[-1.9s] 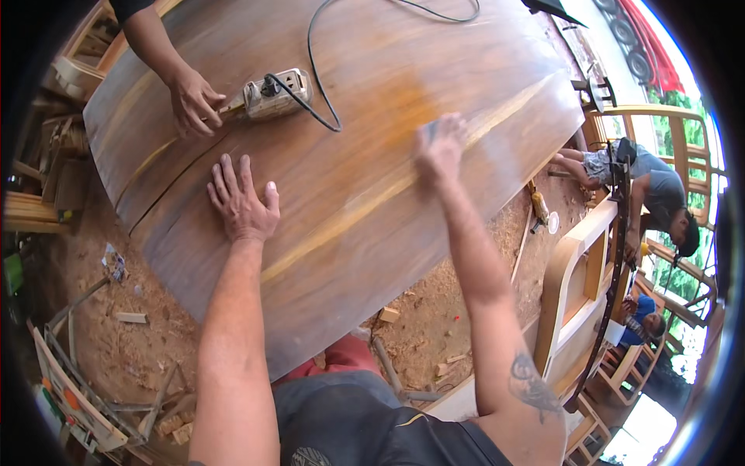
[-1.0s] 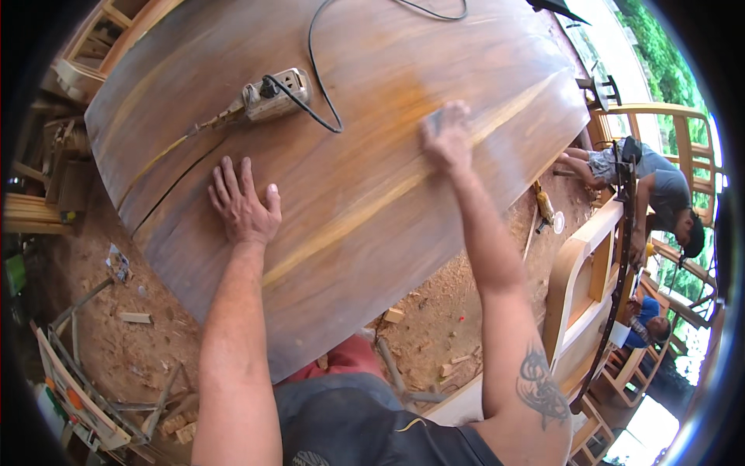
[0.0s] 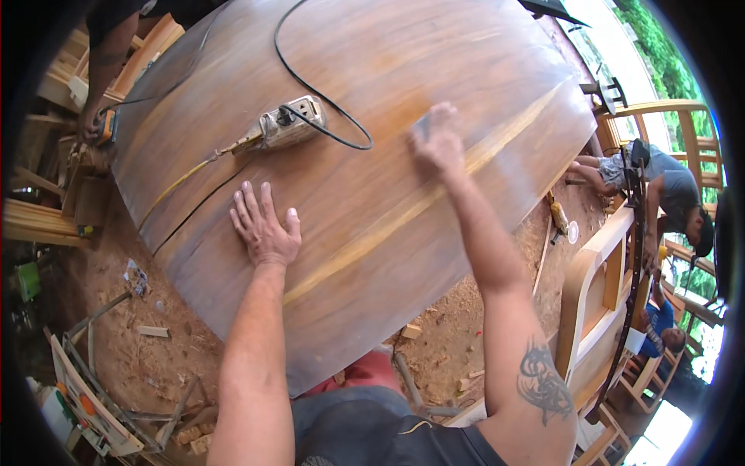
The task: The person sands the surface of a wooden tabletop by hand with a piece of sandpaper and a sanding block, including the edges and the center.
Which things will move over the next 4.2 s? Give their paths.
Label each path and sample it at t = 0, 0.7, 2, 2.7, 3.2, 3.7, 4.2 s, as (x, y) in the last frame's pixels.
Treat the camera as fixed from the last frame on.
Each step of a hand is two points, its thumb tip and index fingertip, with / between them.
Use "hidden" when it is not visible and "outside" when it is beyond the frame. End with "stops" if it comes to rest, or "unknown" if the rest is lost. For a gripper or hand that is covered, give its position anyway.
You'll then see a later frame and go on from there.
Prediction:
folded sandpaper sheet (grey with yellow back): (425, 125) (388, 135) (425, 99) (341, 167) (403, 122) (435, 115) (408, 132)
right hand: (409, 123)/(436, 99) (369, 133)/(399, 104) (397, 106)/(424, 83) (342, 157)/(357, 119) (385, 128)/(412, 101) (407, 118)/(439, 98) (377, 141)/(410, 114)

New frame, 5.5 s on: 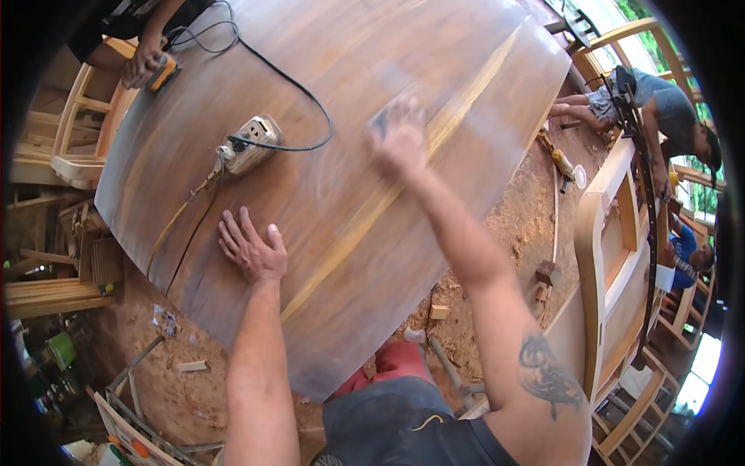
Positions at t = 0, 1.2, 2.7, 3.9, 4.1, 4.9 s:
folded sandpaper sheet (grey with yellow back): (382, 121) (396, 133) (420, 153) (469, 146) (393, 227) (470, 165)
right hand: (356, 140)/(381, 105) (375, 155)/(396, 119) (406, 165)/(433, 134) (451, 161)/(471, 136) (398, 222)/(416, 187) (461, 181)/(482, 158)

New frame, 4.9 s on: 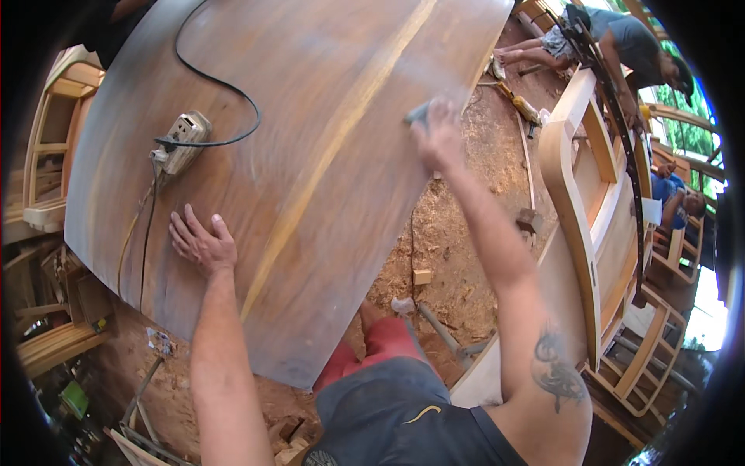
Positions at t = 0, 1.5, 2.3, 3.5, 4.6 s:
folded sandpaper sheet (grey with yellow back): (419, 115) (412, 133) (459, 76) (425, 97) (405, 126)
right hand: (412, 134)/(431, 107) (411, 134)/(437, 113) (441, 76)/(467, 66) (420, 96)/(444, 77) (397, 125)/(418, 95)

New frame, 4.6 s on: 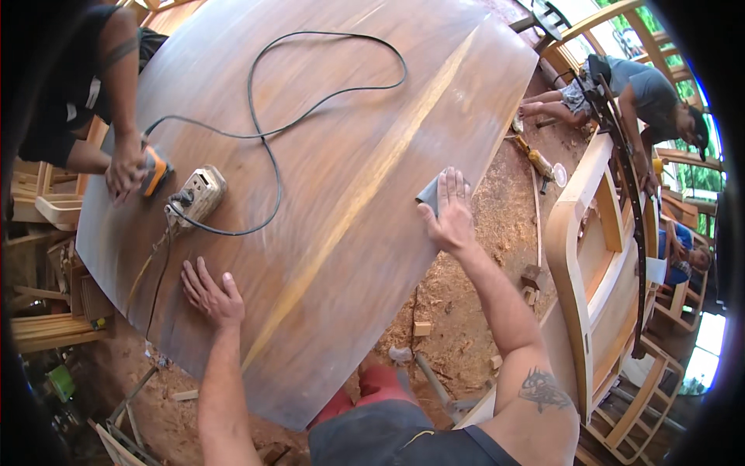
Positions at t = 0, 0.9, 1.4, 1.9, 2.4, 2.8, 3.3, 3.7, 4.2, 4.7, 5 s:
folded sandpaper sheet (grey with yellow back): (431, 193) (453, 128) (447, 120) (437, 119) (412, 129) (409, 106) (396, 145) (358, 217) (323, 249) (326, 253) (277, 385)
right hand: (423, 193)/(447, 162) (438, 130)/(466, 111) (436, 122)/(463, 104) (425, 121)/(453, 102) (404, 133)/(429, 109) (394, 115)/(420, 92) (367, 169)/(390, 142) (345, 234)/(365, 201) (315, 272)/(331, 240) (315, 284)/(326, 249) (278, 379)/(275, 349)

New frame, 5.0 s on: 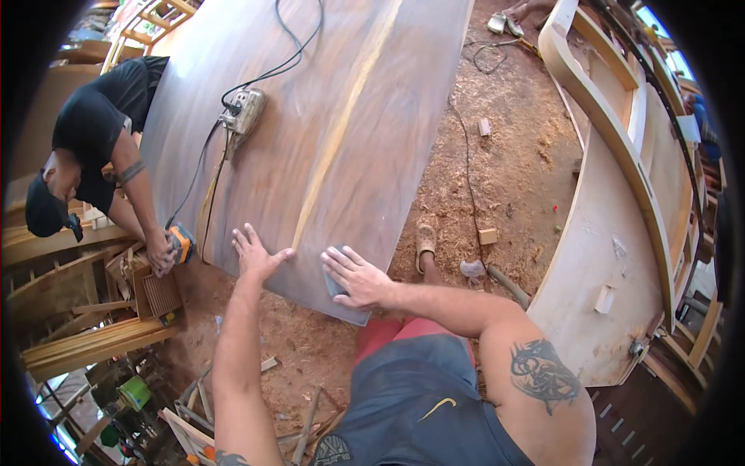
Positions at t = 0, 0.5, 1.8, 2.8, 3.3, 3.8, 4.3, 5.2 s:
folded sandpaper sheet (grey with yellow back): (335, 284) (349, 282) (390, 200) (368, 205) (354, 243) (387, 260) (330, 239) (356, 258)
pale wooden sanding block: (604, 299) (604, 299) (604, 299) (604, 299) (604, 299) (604, 299) (601, 283) (583, 262)
left hand: (290, 252)/(242, 223) (291, 251)/(243, 223) (294, 251)/(246, 221) (291, 244)/(246, 215) (286, 233)/(254, 198) (388, 276)/(388, 232) (339, 235)/(339, 221) (346, 246)/(373, 227)
right hand: (335, 277)/(327, 243) (352, 278)/(345, 250) (371, 236)/(371, 200) (367, 234)/(365, 203) (367, 242)/(365, 221) (444, 235)/(448, 224) (586, 275)/(601, 269) (576, 242)/(559, 221)

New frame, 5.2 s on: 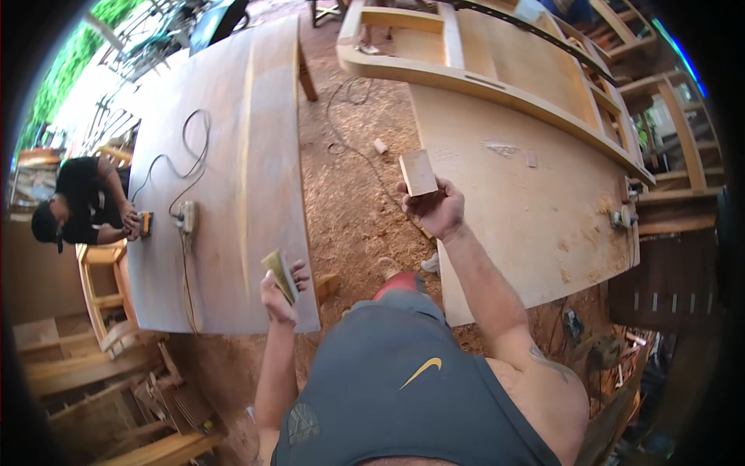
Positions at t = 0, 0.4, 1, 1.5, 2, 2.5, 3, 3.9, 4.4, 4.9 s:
folded sandpaper sheet (grey with yellow back): (281, 275) (298, 263) (296, 257) (303, 255) (301, 261) (307, 257) (304, 271) (310, 274) (308, 277) (307, 284)
pale wooden sanding block: (418, 175) (339, 220) (308, 255) (310, 258) (351, 214) (332, 238) (423, 211) (449, 211) (420, 201) (482, 203)
left hand: (266, 267)/(285, 251) (275, 263)/(295, 250) (276, 263)/(288, 242) (284, 255)/(296, 242) (277, 267)/(289, 252) (285, 261)/(297, 246) (288, 269)/(293, 262) (294, 268)/(299, 262) (294, 273)/(299, 266) (292, 280)/(297, 272)
right hand: (437, 171)/(409, 167) (367, 200)/(345, 197) (329, 255)/(321, 232) (327, 243)/(324, 223) (375, 195)/(349, 200) (346, 232)/(338, 208) (436, 213)/(421, 198) (459, 195)/(443, 204) (425, 201)/(429, 186) (486, 193)/(482, 189)

